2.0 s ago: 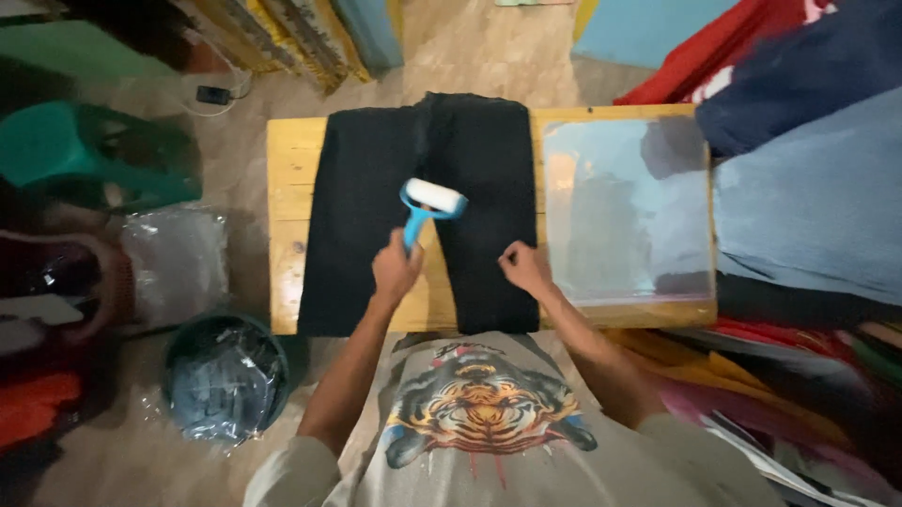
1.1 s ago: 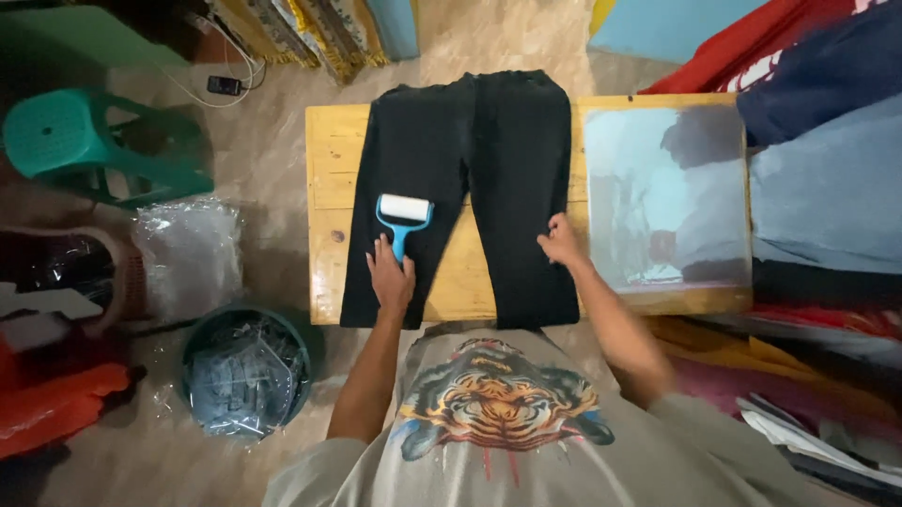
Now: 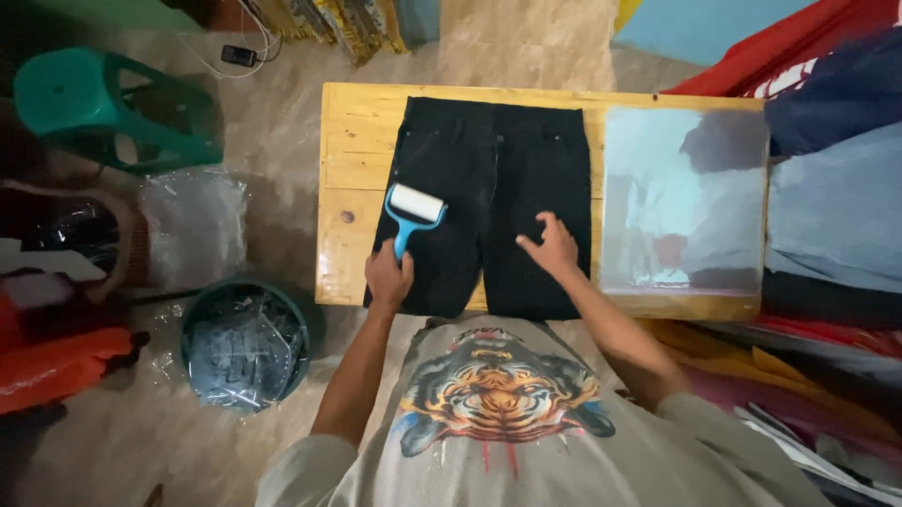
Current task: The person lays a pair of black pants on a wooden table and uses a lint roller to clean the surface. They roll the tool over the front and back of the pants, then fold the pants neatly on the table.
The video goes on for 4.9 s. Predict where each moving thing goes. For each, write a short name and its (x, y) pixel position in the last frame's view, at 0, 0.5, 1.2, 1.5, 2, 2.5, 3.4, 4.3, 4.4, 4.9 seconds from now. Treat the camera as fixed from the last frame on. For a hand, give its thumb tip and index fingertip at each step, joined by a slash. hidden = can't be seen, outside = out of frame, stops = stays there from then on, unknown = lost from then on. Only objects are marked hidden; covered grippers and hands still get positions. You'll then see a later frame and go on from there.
blue lint roller: (411, 220) (431, 211) (361, 175) stops
black pants: (486, 204) (488, 217) (486, 226) (485, 225) (466, 240) (492, 262) (487, 367) (499, 237) (493, 228) (486, 200)
left hand: (407, 250)/(400, 244) (425, 243)/(414, 229) (371, 204)/(357, 199) (369, 211)/(352, 202) (528, 203)/(486, 174) (477, 277)/(491, 238) (398, 359)/(391, 315) (407, 160)/(405, 153) (405, 141)/(404, 131) (405, 65)/(407, 71)
right hand: (518, 239)/(537, 214) (504, 240)/(522, 203) (553, 176)/(575, 166) (559, 192)/(577, 182) (511, 236)/(502, 206) (541, 190)/(539, 155) (631, 323)/(603, 318) (616, 187)/(631, 207) (609, 171)/(629, 192) (587, 106)/(603, 128)

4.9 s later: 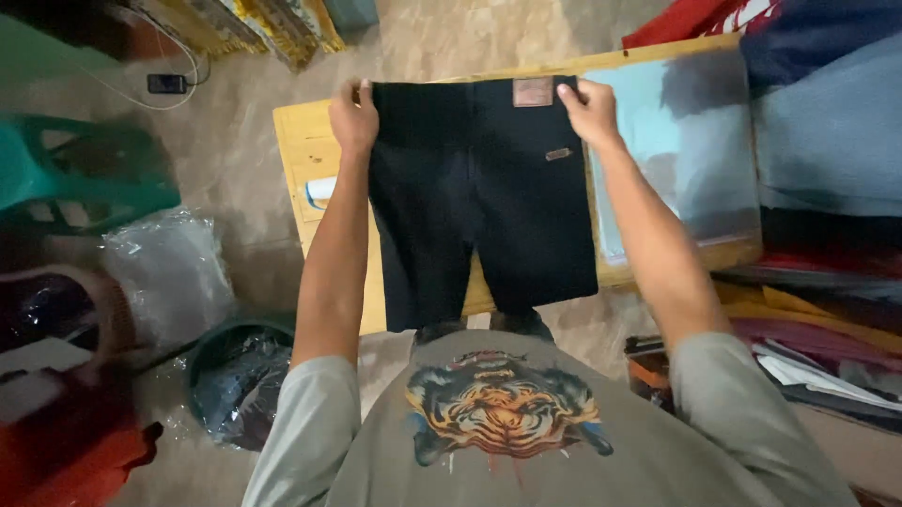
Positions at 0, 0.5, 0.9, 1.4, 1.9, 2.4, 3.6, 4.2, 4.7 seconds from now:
black pants: (476, 200) (474, 185) (476, 183) (480, 181) (478, 187) (483, 211) (485, 202) (485, 179) (480, 185)
left hand: (363, 78)/(365, 82) (416, 241)/(373, 230) (394, 233)/(392, 222) (407, 283)/(395, 286) (387, 276)/(386, 261) (385, 298)/(386, 305) (441, 235)/(429, 204) (439, 177)/(428, 144) (461, 211)/(443, 176)
right hand: (563, 83)/(584, 104) (468, 196)/(489, 153) (476, 166)/(490, 125) (459, 244)/(486, 248) (449, 263)/(458, 260) (465, 287)/(471, 279) (498, 203)/(505, 172) (499, 184)/(511, 139) (487, 233)/(496, 179)

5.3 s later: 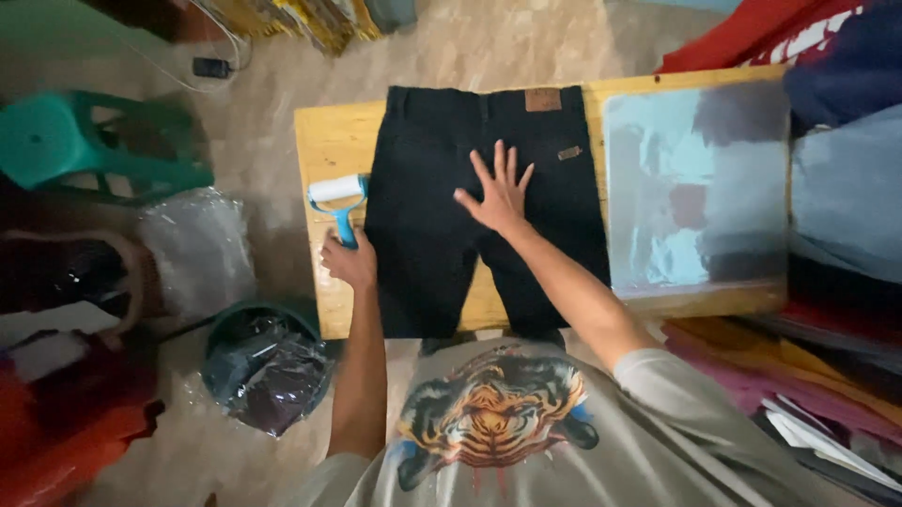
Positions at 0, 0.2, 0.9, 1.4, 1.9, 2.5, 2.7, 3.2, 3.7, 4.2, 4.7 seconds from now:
blue lint roller: (340, 206) (326, 205) (531, 121) (450, 113) (541, 113) (477, 115) (518, 124) (391, 134) (412, 131) (449, 128) (372, 157)
left hand: (361, 230)/(328, 229) (337, 233)/(318, 227) (500, 137)/(511, 115) (417, 119)/(430, 101) (505, 115)/(521, 99) (446, 130)/(457, 102) (482, 129)/(497, 110) (361, 146)/(370, 126) (379, 151)/(390, 131) (411, 147)/(422, 124) (345, 182)/(340, 161)
right hand: (457, 196)/(474, 152) (446, 215)/(455, 163) (533, 173)/(560, 139) stops

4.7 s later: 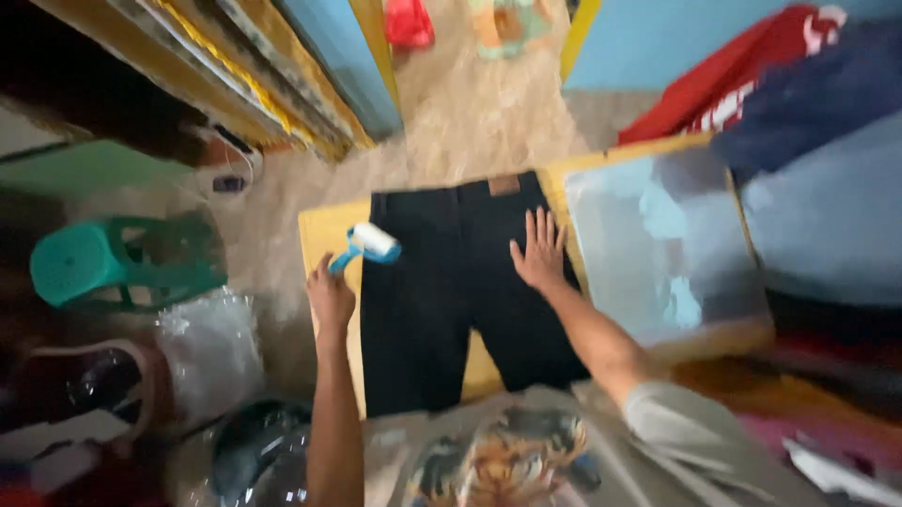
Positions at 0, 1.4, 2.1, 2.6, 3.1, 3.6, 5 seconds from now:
blue lint roller: (364, 248) (400, 301) (426, 302) (420, 315) (400, 327) (420, 323) (427, 306)
left hand: (342, 272)/(336, 254) (392, 334)/(384, 318) (419, 337)/(409, 322) (413, 351)/(407, 337) (396, 364)/(386, 348) (412, 359)/(402, 341) (415, 329)/(408, 322)
right hand: (511, 243)/(528, 211) (516, 346)/(521, 316) (525, 337)/(534, 299) (525, 336)/(534, 298) (525, 335)/(533, 297) (513, 348)/(523, 308) (488, 321)/(494, 283)

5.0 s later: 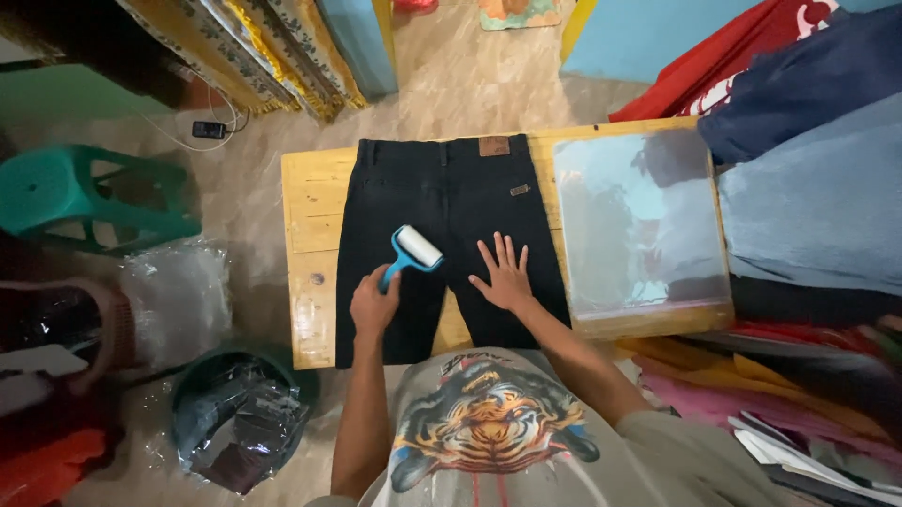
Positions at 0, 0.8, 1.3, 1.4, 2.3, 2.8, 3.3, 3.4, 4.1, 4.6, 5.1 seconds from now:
blue lint roller: (410, 255) (382, 275) (432, 234) (415, 245) (336, 274) (414, 268) (385, 201) (380, 199) (465, 257) (500, 299) (473, 263)
black pants: (447, 248) (447, 248) (447, 248) (447, 248) (447, 248) (448, 245) (425, 200) (425, 206) (426, 214) stops
left hand: (397, 276)/(390, 270) (368, 293)/(361, 292) (416, 252)/(409, 245) (401, 261)/(395, 255) (338, 304)/(333, 299) (404, 292)/(400, 288) (376, 227)/(366, 217) (374, 223)/(369, 219) (445, 273)/(442, 257) (482, 309)/(481, 292) (456, 283)/(454, 264)
right hand: (469, 277)/(479, 241) (478, 284)/(504, 244) (481, 284)/(504, 245) (485, 284)/(505, 246) (505, 301)/(521, 264) (485, 309)/(502, 270) (464, 241)/(479, 206) (471, 235)/(484, 204) (506, 309)/(536, 269) (539, 293)/(534, 269) (541, 298)/(536, 271)

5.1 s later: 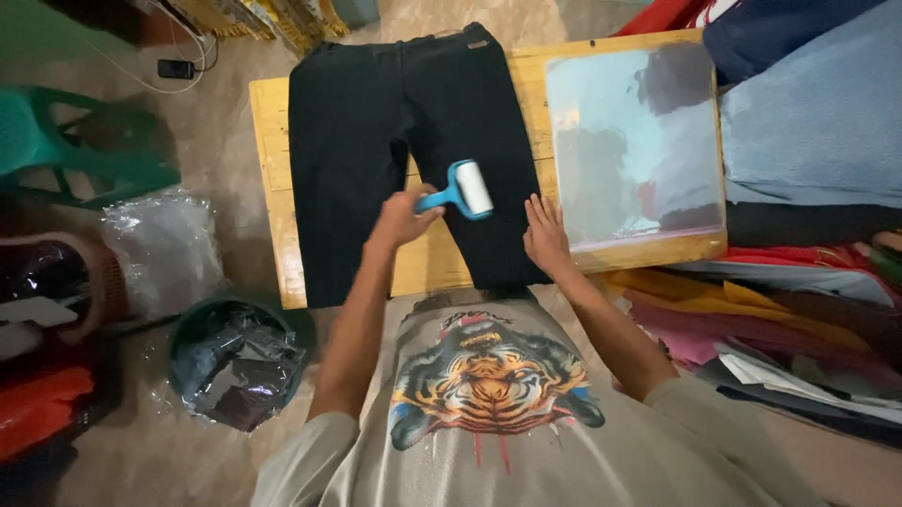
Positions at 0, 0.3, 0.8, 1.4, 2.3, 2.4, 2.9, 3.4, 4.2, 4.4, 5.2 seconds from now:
blue lint roller: (458, 193) (474, 198) (457, 157) (356, 213) (365, 205) (366, 207) (369, 217) (346, 193) stops
black pants: (407, 141) (407, 141) (407, 141) (407, 141) (407, 141) (407, 141) (411, 152) (408, 147) (424, 149) (425, 143) (419, 133)
left hand: (441, 214)/(438, 195) (449, 207)/(450, 192) (445, 187)/(439, 172) (368, 231)/(355, 238) (378, 229)/(367, 237) (377, 232)/(366, 240) (379, 241)/(368, 247) (361, 219)/(345, 223) (453, 188)/(443, 179) (446, 156)/(440, 132) (451, 90)/(432, 64)
right hand: (530, 229)/(525, 201) (529, 231)/(525, 203) (514, 240)/(525, 204) (484, 249)/(487, 208) (479, 226)/(486, 199) (499, 212)/(512, 188) (507, 212)/(518, 218) (508, 224)/(505, 219) (547, 193)/(532, 172) (526, 144)/(533, 134) (494, 99)/(528, 59)

